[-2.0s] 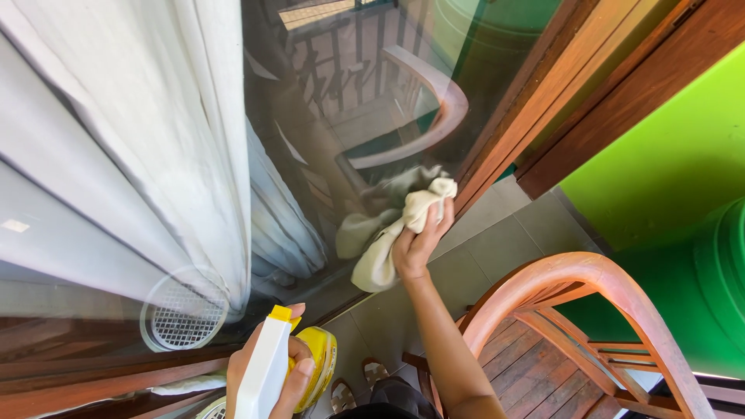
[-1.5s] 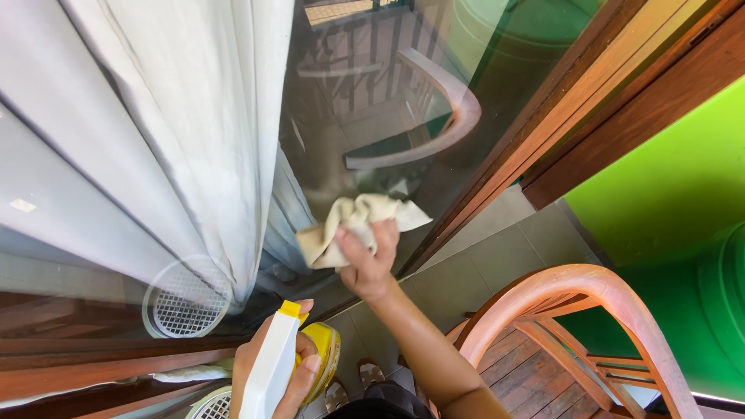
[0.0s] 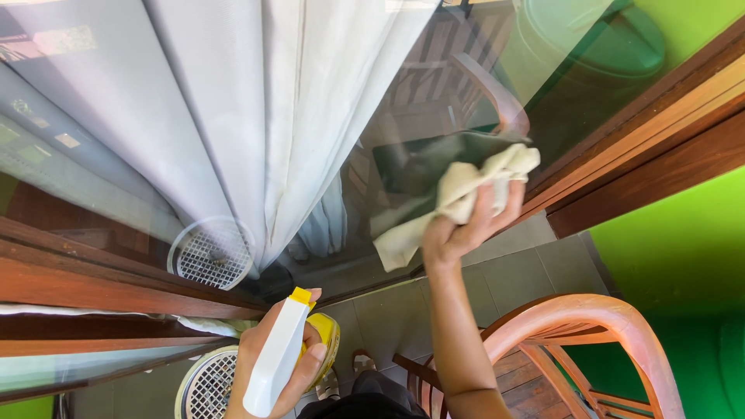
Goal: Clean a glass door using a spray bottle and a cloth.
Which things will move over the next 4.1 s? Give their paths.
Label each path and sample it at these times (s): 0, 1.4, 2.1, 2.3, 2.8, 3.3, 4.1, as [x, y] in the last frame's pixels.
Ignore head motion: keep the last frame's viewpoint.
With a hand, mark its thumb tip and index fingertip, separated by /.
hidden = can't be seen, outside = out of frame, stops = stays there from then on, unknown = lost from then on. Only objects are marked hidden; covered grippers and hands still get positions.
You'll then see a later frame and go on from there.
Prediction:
yellow spray bottle with white trigger head: [286, 345] [231, 364] [205, 375] [195, 375] [185, 380] [175, 382] [159, 389]
cream cleaning cloth: [461, 193] [367, 236] [302, 251] [358, 237] [261, 237] [367, 215] [361, 235]
left hand: [322, 348]/[317, 295] [269, 364]/[266, 306] [244, 372]/[242, 314] [236, 371]/[232, 315] [224, 376]/[219, 321] [215, 377]/[210, 321] [201, 383]/[194, 326]
right hand: [461, 191]/[480, 179] [360, 241]/[356, 237] [295, 263]/[277, 258] [362, 236]/[353, 235] [255, 243]/[237, 245] [378, 201]/[377, 194] [376, 237]/[357, 222]

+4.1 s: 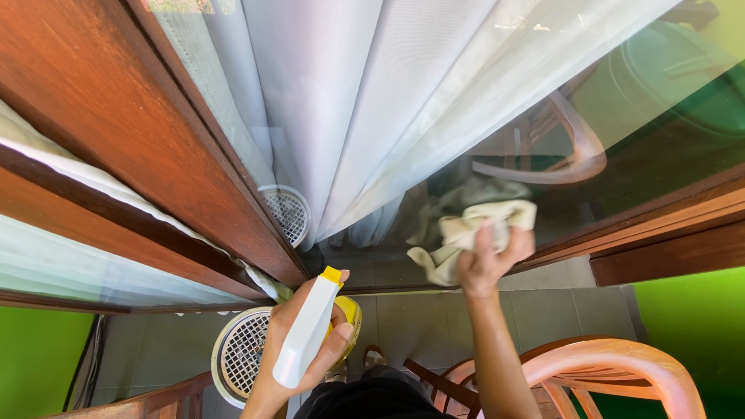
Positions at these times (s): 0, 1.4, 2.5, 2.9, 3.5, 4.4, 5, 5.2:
yellow spray bottle with white trigger head: [312, 326] [255, 335] [282, 336] [322, 338] [358, 334] [412, 332] [436, 329] [443, 331]
cream cleaning cloth: [471, 233] [316, 233] [407, 213] [374, 238] [511, 215] [625, 228] [616, 239] [645, 223]
left hand: [347, 330]/[347, 278] [291, 337]/[289, 284] [318, 343]/[322, 286] [357, 344]/[361, 289] [391, 345]/[394, 289] [443, 347]/[446, 294] [467, 343]/[470, 294] [474, 347]/[475, 296]
right hand: [480, 238]/[478, 220] [302, 242]/[283, 238] [402, 207]/[397, 211] [364, 242]/[356, 239] [507, 214]/[531, 209] [612, 232]/[669, 231] [611, 238]/[653, 232] [627, 228]/[677, 220]

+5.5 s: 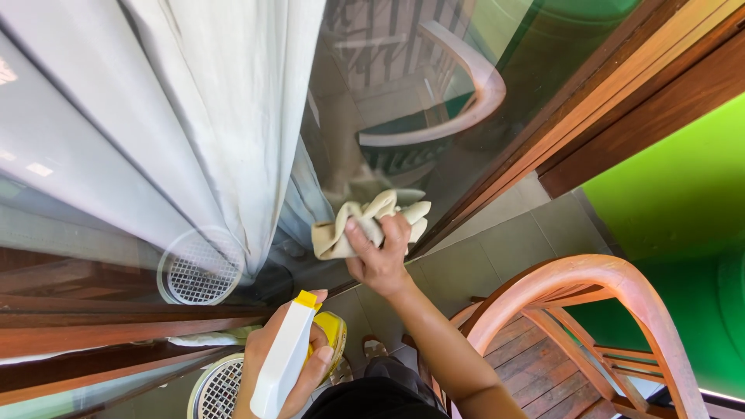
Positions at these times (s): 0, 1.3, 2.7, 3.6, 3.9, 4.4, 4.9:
yellow spray bottle with white trigger head: [289, 351] [196, 399] outside outside outside outside outside
cream cleaning cloth: [363, 221] [349, 197] [247, 260] [229, 275] [254, 236] [158, 289] [244, 241]
left hand: [326, 352]/[323, 297] [237, 389]/[222, 333] [185, 410]/[164, 358] [176, 410]/[153, 358] [168, 412]/[146, 362] [158, 416]/[135, 369] [157, 416]/[138, 364]
right hand: [351, 240]/[348, 223] [363, 192]/[365, 183] [236, 268]/[220, 267] [226, 282]/[195, 288] [268, 234]/[239, 239] [152, 299]/[112, 308] [247, 240]/[229, 240]

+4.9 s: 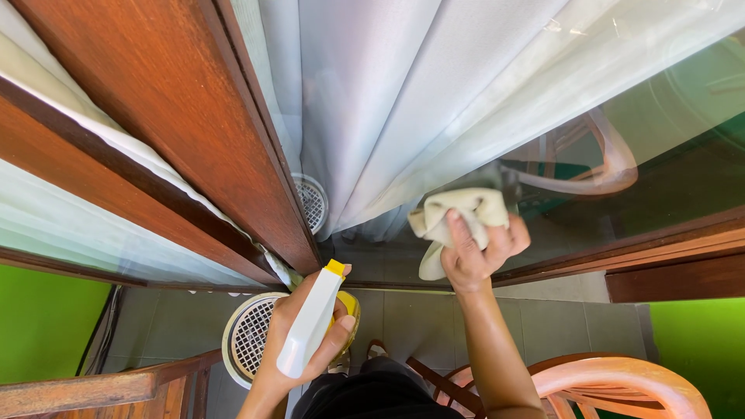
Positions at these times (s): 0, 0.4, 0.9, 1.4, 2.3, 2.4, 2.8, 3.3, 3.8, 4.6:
yellow spray bottle with white trigger head: [315, 319] [313, 326] [315, 329] [327, 330] [416, 326] [434, 327] [484, 332] [512, 326] [513, 329] [527, 331]
cream cleaning cloth: [456, 214] [361, 221] [457, 226] [376, 228] [459, 233] [494, 242] [617, 193] [603, 248] [535, 233] [611, 232]
left hand: [347, 323]/[348, 272] [347, 331]/[348, 278] [348, 338]/[353, 281] [362, 338]/[371, 285] [447, 338]/[454, 285] [463, 339]/[471, 288] [514, 346]/[522, 295] [537, 342]/[549, 293] [539, 347]/[549, 298] [554, 350]/[561, 302]
right hand: [452, 214]/[452, 208] [336, 228]/[328, 220] [461, 230]/[461, 218] [356, 233]/[340, 225] [438, 234]/[431, 228] [476, 240]/[478, 230] [593, 208]/[623, 190] [599, 251]/[648, 241] [516, 246]/[532, 231] [587, 245]/[624, 228]

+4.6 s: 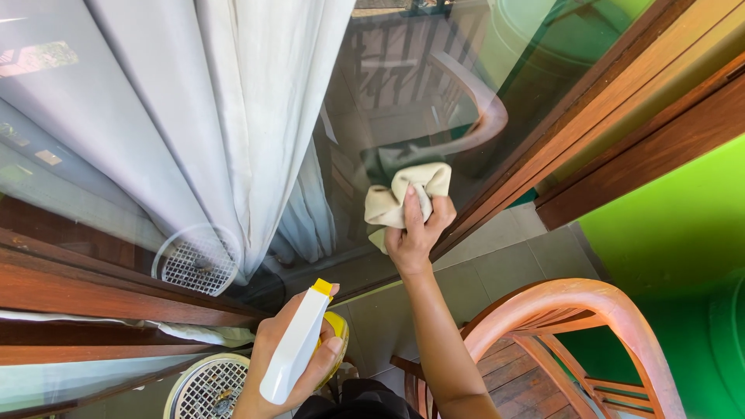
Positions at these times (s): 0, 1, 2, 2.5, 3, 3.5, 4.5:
yellow spray bottle with white trigger head: [302, 340] [353, 319] [309, 328] [307, 329] [281, 337] [258, 342] [226, 359]
cream cleaning cloth: [405, 194] [433, 225] [392, 220] [473, 166] [469, 178] [343, 217] [324, 244]
left hand: [336, 346]/[336, 293] [382, 326]/[387, 282] [340, 332]/[339, 280] [341, 333]/[340, 282] [315, 338]/[311, 286] [291, 343]/[287, 292] [262, 358]/[257, 308]
right hand: [399, 212]/[405, 189] [431, 239]/[443, 215] [392, 229]/[386, 216] [461, 173]/[488, 155] [468, 176]/[493, 156] [329, 232]/[309, 219] [318, 251]/[293, 248]

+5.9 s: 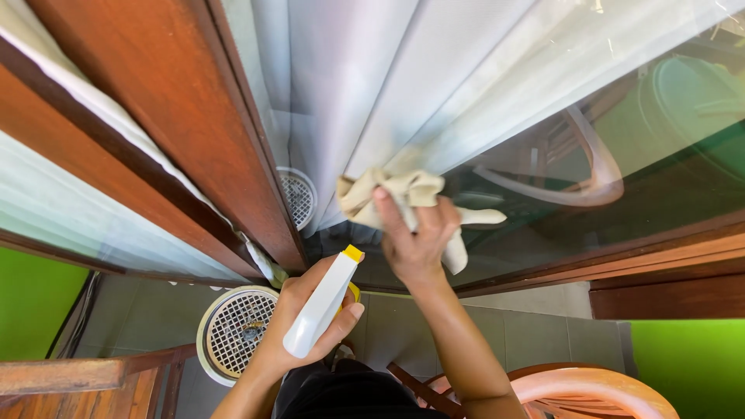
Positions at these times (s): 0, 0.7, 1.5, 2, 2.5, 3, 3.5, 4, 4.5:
yellow spray bottle with white trigger head: [325, 301] [248, 311] [188, 328] [167, 331] [171, 338] [204, 328] [243, 326] [272, 328] [305, 324]
cream cleaning cloth: [402, 198] [299, 164] [260, 214] [186, 175] [277, 186] [324, 230] [323, 204] [436, 219] [452, 251]
left hand: [356, 310]/[360, 266] [284, 315]/[283, 266] [223, 330]/[218, 281] [204, 331]/[199, 280] [209, 339]/[206, 285] [237, 332]/[244, 281] [279, 334]/[286, 279] [304, 338]/[314, 282] [338, 333]/[345, 281]
right hand: [393, 197]/[378, 189] [286, 169]/[262, 162] [222, 233]/[204, 219] [159, 196]/[132, 178] [267, 185]/[251, 177] [315, 240]/[303, 232] [308, 206]/[305, 202] [432, 207]/[441, 204] [453, 256]/[465, 237]

